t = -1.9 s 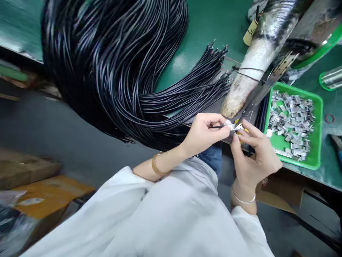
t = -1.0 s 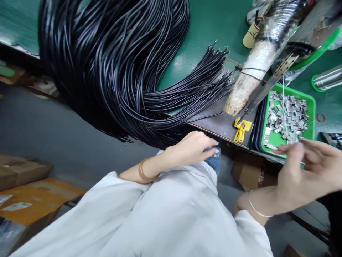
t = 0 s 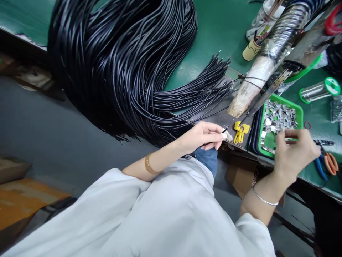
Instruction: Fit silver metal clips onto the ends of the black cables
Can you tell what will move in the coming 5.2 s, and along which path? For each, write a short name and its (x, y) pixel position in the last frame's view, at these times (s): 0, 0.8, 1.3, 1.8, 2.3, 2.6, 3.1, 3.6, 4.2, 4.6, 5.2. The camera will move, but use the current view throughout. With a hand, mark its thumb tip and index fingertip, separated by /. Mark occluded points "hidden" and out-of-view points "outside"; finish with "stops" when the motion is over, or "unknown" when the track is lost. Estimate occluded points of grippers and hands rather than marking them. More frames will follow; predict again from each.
black cable: (224, 131) (227, 131) (220, 139) (218, 140) (219, 139) (220, 134) (221, 129) stops
silver metal clip: (280, 132) (247, 134) (238, 132) (236, 134) (238, 133) (239, 136) (237, 129) stops
left hand: (231, 140)/(225, 144) (236, 137)/(232, 139) (237, 142)/(227, 151) (236, 143)/(234, 146) (237, 141)/(233, 148) (235, 141)/(229, 140) (236, 132)/(235, 134) (236, 129)/(236, 131) stops
right hand: (280, 133)/(285, 135) (245, 140)/(246, 139) (237, 140)/(238, 136) (237, 141)/(237, 138) (237, 141)/(238, 139) (241, 144)/(244, 142) (235, 139)/(238, 140) (239, 136)/(241, 137) (237, 136)/(240, 136) (238, 135)/(241, 135) (238, 134)/(242, 134)

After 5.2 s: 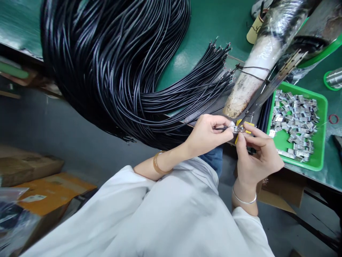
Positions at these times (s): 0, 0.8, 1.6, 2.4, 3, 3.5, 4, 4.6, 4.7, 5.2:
black cable: (220, 128) (218, 143) (218, 130) (217, 130) hidden hidden hidden hidden hidden hidden
black cable: hidden hidden hidden hidden (210, 125) (185, 81) (220, 134) (218, 141) (219, 143) (217, 139)
silver metal clip: (239, 129) (241, 144) (239, 132) (237, 130) hidden hidden hidden hidden hidden hidden
silver metal clip: hidden hidden hidden hidden hidden hidden (301, 138) (236, 136) (240, 136) (238, 135)
thin solder wire: hidden (256, 121) hidden hidden (291, 109) (294, 107) (297, 105) (244, 122) hidden hidden
left hand: (233, 131)/(237, 133) (233, 147)/(233, 151) (234, 133)/(230, 139) (230, 132)/(232, 134) (216, 129)/(218, 124) (196, 97)/(194, 95) (230, 144)/(231, 140) (237, 151)/(232, 151) (237, 151)/(232, 151) (234, 144)/(233, 144)
right hand: (238, 136)/(242, 136) (247, 140)/(250, 142) (239, 140)/(243, 140) (234, 140)/(237, 142) (287, 145)/(301, 143) (277, 134)/(282, 135) (299, 139)/(304, 144) (239, 144)/(238, 144) (247, 144)/(243, 146) (239, 143)/(239, 140)

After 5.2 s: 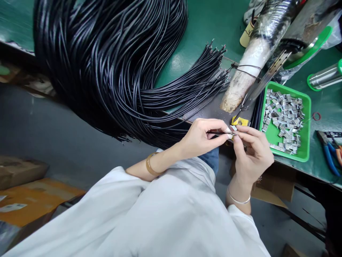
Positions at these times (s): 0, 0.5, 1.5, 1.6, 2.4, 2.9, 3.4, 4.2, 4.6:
black cable: (215, 133) (228, 135) (215, 130) (216, 129) (217, 122) (216, 125) (216, 124) stops
silver metal clip: (234, 128) (232, 130) (233, 130) (236, 128) (234, 121) stops
left hand: (230, 137)/(230, 138) (228, 135)/(226, 139) (231, 135)/(226, 135) (230, 133)/(227, 134) (231, 122)/(230, 127) (230, 128)/(229, 131) (228, 124)/(227, 130) (229, 127)/(232, 128) (230, 127)/(230, 128)
right hand: (234, 137)/(235, 133) (236, 139)/(232, 134) (236, 140)/(238, 138) (238, 137)/(241, 137) (232, 132)/(234, 136) (233, 134)/(236, 134) (232, 132)/(235, 133) (232, 134)/(236, 135) (233, 131)/(236, 129)

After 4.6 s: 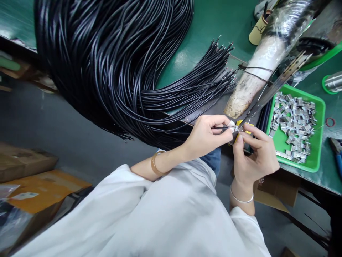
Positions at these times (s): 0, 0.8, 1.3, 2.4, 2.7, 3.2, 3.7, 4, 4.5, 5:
black cable: (221, 128) (220, 130) (218, 138) (220, 129) (220, 131) (218, 144) (215, 144) (216, 142) (215, 141) (215, 134)
silver metal clip: (239, 128) (239, 131) (238, 143) (242, 129) (239, 133) (240, 144) (235, 150) (238, 144) (231, 146) (239, 136)
left hand: (234, 133)/(234, 134) (232, 135)/(232, 135) (234, 144)/(228, 144) (235, 133)/(237, 134) (232, 136)/(232, 137) (228, 148)/(234, 148) (227, 154)/(231, 153) (235, 149)/(231, 150) (231, 151)/(231, 151) (234, 140)/(231, 142)
right hand: (237, 137)/(240, 136) (237, 140)/(239, 142) (241, 141)/(244, 144) (239, 135)/(241, 134) (237, 139)/(240, 141) (246, 142)/(249, 142) (240, 146)/(245, 147) (243, 145)/(246, 146) (232, 148)/(230, 145) unknown

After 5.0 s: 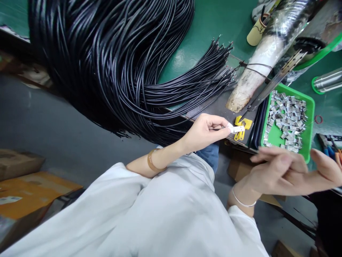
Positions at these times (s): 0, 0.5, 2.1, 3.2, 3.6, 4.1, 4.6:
black cable: (217, 128) (220, 124) (221, 126) (209, 150) hidden hidden hidden
black cable: hidden hidden hidden hidden (208, 104) (209, 128) (232, 134)
silver metal clip: (239, 129) (240, 122) (240, 124) (220, 154) hidden hidden hidden
silver metal clip: hidden hidden hidden hidden hidden (273, 129) (295, 138)
left hand: (235, 134)/(232, 136) (234, 125)/(233, 130) (232, 127)/(233, 131) (215, 151)/(215, 152) (205, 105)/(207, 104) (203, 135)/(210, 129) (240, 142)/(243, 141)

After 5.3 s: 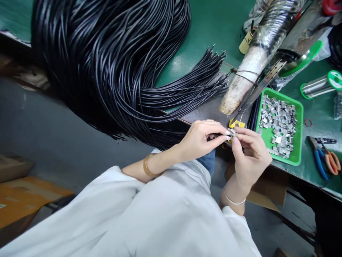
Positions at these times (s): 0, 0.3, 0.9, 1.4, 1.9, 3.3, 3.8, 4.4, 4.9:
black cable: (216, 135) (214, 138) (219, 132) (214, 128) (215, 125) (214, 124) (213, 132) (214, 131) (214, 125)
silver metal clip: (233, 131) (232, 132) (242, 131) (231, 128) (231, 124) (233, 125) (232, 135) (233, 132) (232, 125)
thin solder wire: (240, 119) (241, 119) hidden hidden hidden (242, 117) (255, 113) (272, 108) (271, 116)
left hand: (229, 138)/(231, 139) (228, 137)/(231, 140) (232, 138)/(228, 138) (229, 134)/(227, 134) (228, 125)/(227, 129) (228, 127)/(229, 130) (224, 136)/(223, 139) (226, 133)/(226, 136) (226, 127)/(226, 130)
right hand: (233, 138)/(233, 136) (233, 138)/(233, 137) (243, 139)/(244, 135) (231, 137)/(235, 138) (229, 134)/(232, 134) (230, 132)/(232, 133) unknown

